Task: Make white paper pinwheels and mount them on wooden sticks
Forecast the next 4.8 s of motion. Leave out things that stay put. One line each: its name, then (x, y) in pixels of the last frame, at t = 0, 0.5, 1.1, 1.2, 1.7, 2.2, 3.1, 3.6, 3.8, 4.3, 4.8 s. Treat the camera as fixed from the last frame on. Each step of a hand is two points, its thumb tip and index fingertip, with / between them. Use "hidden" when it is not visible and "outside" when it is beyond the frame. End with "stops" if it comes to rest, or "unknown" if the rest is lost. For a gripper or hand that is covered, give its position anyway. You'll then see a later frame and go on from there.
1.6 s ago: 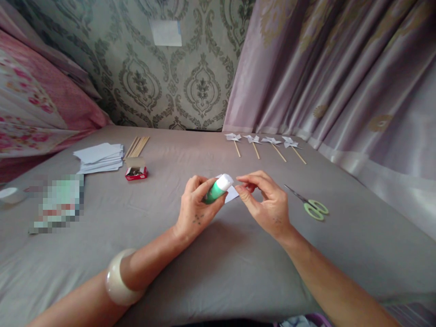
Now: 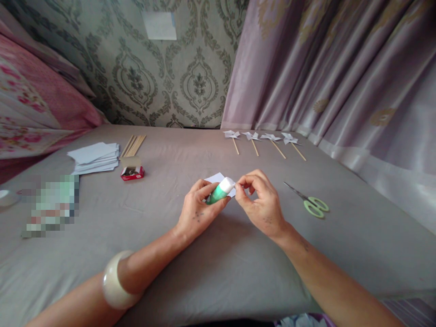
green and white glue stick: (218, 193) (219, 195) (213, 192) (215, 190) (215, 191) (223, 190) (242, 182) (235, 172) (226, 175) (218, 177) (219, 176)
left hand: (227, 197)/(226, 190) (229, 198)/(227, 198) (224, 194)/(219, 198) (224, 193)/(217, 199) (226, 191)/(215, 196) (228, 191)/(225, 182) (221, 201)/(220, 194) (222, 204)/(217, 202) stops
right hand: (240, 186)/(239, 189) (243, 179)/(240, 183) (259, 178)/(248, 180) (277, 173)/(267, 181) (430, 196)/(431, 188) (260, 199)/(257, 189) (253, 183)/(250, 175) (234, 162)/(240, 161) (222, 172)/(225, 165) (214, 179)/(212, 169) (215, 178)/(212, 171)

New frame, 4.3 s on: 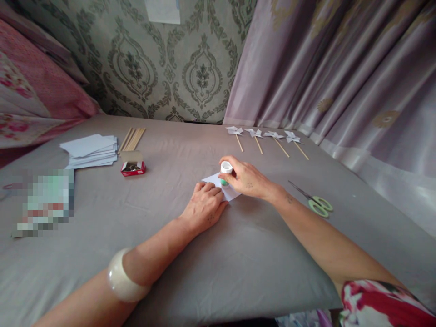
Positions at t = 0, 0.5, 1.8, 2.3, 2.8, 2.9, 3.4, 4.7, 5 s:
green and white glue stick: (225, 174) (227, 174) (231, 170) (225, 175) (223, 175) (225, 175) (260, 165) (268, 170) (268, 170)
left hand: (227, 202)/(222, 203) (227, 202)/(222, 202) (226, 202)/(223, 202) (226, 202)/(222, 202) (226, 202)/(222, 202) (225, 201)/(222, 202) (214, 206)/(222, 204) (225, 203)/(219, 205) (226, 200)/(220, 201)
right hand: (221, 177)/(219, 166) (223, 176)/(219, 168) (225, 172)/(221, 164) (221, 177)/(217, 170) (218, 178)/(214, 170) (221, 177)/(217, 169) (266, 165)/(259, 168) (234, 199)/(231, 196) (226, 204)/(224, 206)

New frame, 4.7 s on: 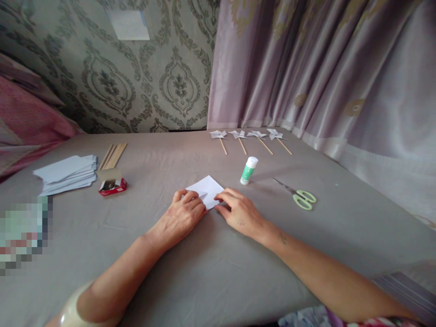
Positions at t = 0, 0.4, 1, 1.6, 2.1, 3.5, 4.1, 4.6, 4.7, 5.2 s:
left hand: (208, 211)/(203, 214) (208, 207)/(203, 209) (201, 206)/(204, 206) (201, 206)/(204, 206) (202, 205)/(205, 206) (201, 206)/(207, 204) (203, 207)/(205, 207) (208, 214)/(205, 220) stops
right hand: (217, 205)/(215, 203) (210, 211)/(209, 214) (211, 206)/(209, 210) (210, 198)/(208, 199) (211, 198)/(211, 196) (211, 199)/(207, 199) (213, 202)/(209, 206) (214, 198)/(207, 200) (214, 196)/(205, 198) (221, 193)/(212, 192)

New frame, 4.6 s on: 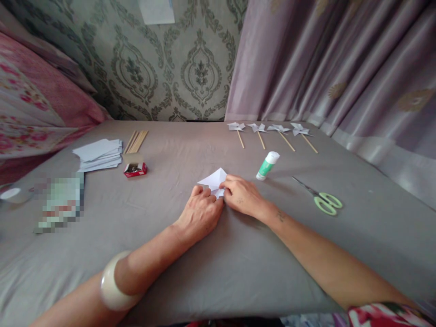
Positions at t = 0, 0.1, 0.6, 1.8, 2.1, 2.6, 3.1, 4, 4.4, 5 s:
left hand: (221, 205)/(217, 210) (221, 205)/(217, 209) (223, 205)/(216, 209) (219, 194)/(220, 192) (220, 194)/(221, 191) (222, 193)/(222, 193) (225, 196)/(223, 194) (231, 203)/(229, 199) (225, 203)/(224, 203) (210, 193)/(214, 193)
right hand: (227, 190)/(220, 191) (228, 188)/(219, 189) (235, 186)/(227, 184) (223, 192)/(224, 189) (224, 191)/(224, 188) (225, 191)/(224, 189) (226, 190)/(223, 188) (245, 183)/(243, 189) (237, 182)/(234, 179) (251, 196)/(259, 204)

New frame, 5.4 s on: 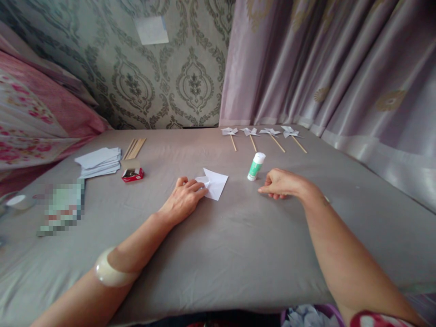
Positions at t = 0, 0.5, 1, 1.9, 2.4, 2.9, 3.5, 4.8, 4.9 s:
green and white glue stick: (255, 167) (255, 167) (225, 170) (204, 177) (207, 172) (207, 172) (210, 169) stops
right hand: (259, 192)/(268, 196) (255, 184)/(260, 177) (232, 177)/(227, 171) (213, 173)/(207, 176) (210, 173)/(206, 167) (204, 175)/(203, 170) (206, 169)/(206, 166) (205, 166)/(205, 163) (204, 166)/(204, 163)

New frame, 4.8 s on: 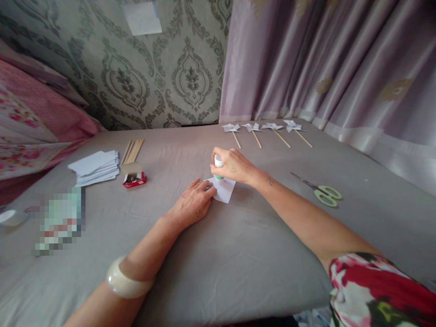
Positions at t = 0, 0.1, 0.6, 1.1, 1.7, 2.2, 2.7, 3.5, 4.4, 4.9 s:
green and white glue stick: (219, 168) (219, 168) (219, 171) (216, 173) (218, 171) (247, 152) (276, 165) stops
left hand: (209, 196)/(216, 196) (209, 196)/(216, 196) (209, 196)/(216, 197) (209, 196)/(216, 196) (209, 197)/(216, 195) (209, 196)/(216, 194) (210, 195)/(216, 193) (219, 203)/(220, 204) unknown
right hand: (213, 166)/(212, 163) (212, 167)/(211, 164) (214, 172)/(211, 169) (212, 173)/(210, 169) (212, 172)/(209, 168) (247, 143)/(251, 145) (270, 166)/(274, 160) (269, 181)/(276, 182) (221, 199)/(221, 203) (222, 202)/(220, 207)

